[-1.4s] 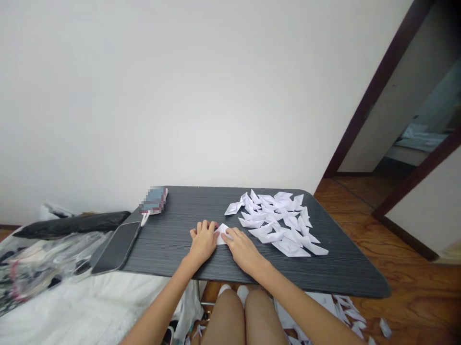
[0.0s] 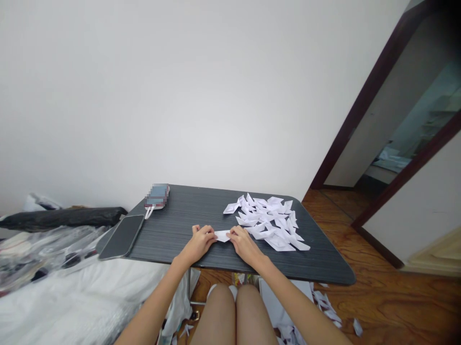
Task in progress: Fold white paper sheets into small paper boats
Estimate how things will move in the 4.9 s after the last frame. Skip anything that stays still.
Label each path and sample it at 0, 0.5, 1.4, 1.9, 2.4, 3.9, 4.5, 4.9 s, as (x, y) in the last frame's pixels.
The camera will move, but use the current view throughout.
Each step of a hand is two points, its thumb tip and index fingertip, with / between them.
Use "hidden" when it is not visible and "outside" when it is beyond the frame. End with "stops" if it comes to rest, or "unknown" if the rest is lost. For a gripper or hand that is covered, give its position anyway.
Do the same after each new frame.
left hand: (216, 238)/(218, 240) (213, 230)/(217, 231) (215, 241)/(224, 234) (211, 240)/(215, 236) (211, 238)/(216, 233) (213, 231)/(213, 229) (213, 234)/(214, 232) (216, 234)/(216, 233)
right hand: (231, 238)/(226, 240) (231, 232)/(228, 229) (230, 242)/(225, 238) (228, 236)/(229, 233) (223, 233)/(226, 224) (229, 231)/(223, 229) (235, 230)/(231, 228) (234, 233)/(231, 233)

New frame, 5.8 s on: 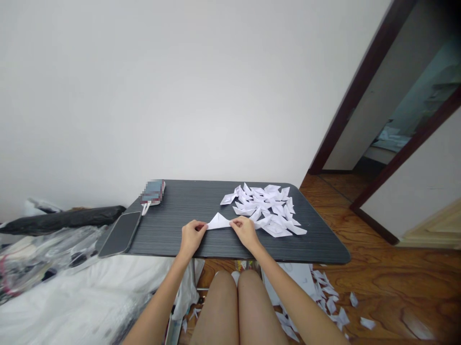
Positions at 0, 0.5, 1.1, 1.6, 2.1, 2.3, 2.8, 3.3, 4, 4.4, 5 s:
white folded paper: (219, 222) (220, 225) (222, 224) (223, 223) (218, 215) (217, 214) (225, 206) (224, 206) (225, 217) (222, 222) (223, 227)
left hand: (208, 225)/(209, 227) (207, 238)/(212, 229) (217, 229)/(217, 232) (221, 227)/(217, 229) (215, 220)/(216, 221) (215, 217)/(217, 216) (220, 205)/(222, 202) (227, 210)/(223, 201) (227, 216)/(225, 215) (222, 212)/(222, 214) (219, 232)/(224, 224)
right hand: (231, 222)/(230, 225) (229, 233)/(227, 233) (231, 229)/(228, 231) (230, 225)/(228, 222) (216, 220)/(214, 220) (218, 215)/(215, 219) (231, 205)/(225, 200) (227, 206)/(226, 198) (224, 206)/(223, 210) (222, 217)/(222, 218) (226, 221)/(227, 220)

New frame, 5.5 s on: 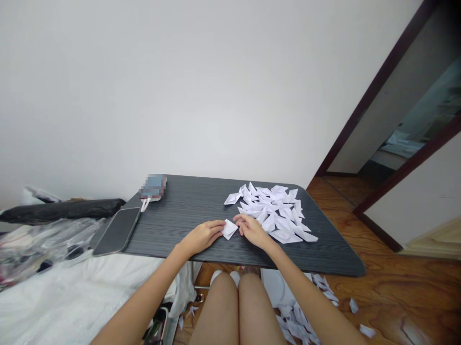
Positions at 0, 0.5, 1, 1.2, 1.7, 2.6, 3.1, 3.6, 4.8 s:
left hand: (222, 234)/(227, 232) (223, 233)/(227, 230) (222, 230)/(222, 233) (225, 231)/(225, 231) (225, 231)/(227, 233) (222, 225)/(217, 227) (222, 227)/(219, 229) (225, 230)/(224, 236) (221, 222)/(221, 221)
right hand: (239, 225)/(232, 222) (235, 230)/(230, 229) (235, 230)/(232, 234) (234, 227)/(231, 230) (233, 231)/(228, 234) (232, 226)/(234, 226) (228, 231)/(231, 230) (234, 228)/(235, 233) (238, 226)/(238, 223)

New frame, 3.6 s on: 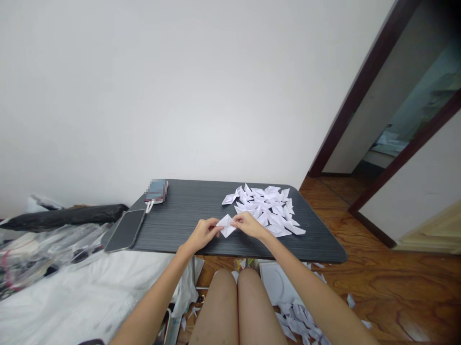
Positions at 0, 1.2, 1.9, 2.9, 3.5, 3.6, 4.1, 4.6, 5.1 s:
left hand: (223, 225)/(222, 230) (219, 217)/(219, 217) (222, 220)/(224, 216) (225, 220)/(227, 217) (227, 222)/(228, 220) (227, 222)/(228, 220) (228, 221)/(229, 218) (226, 221)/(227, 221) (232, 225)/(234, 222)
right hand: (231, 224)/(232, 229) (234, 221)/(234, 218) (235, 222)/(235, 227) (238, 222)/(235, 223) (240, 224)/(238, 228) (239, 224)/(235, 225) (242, 220)/(238, 222) (237, 226)/(235, 222) (235, 226)/(235, 234)

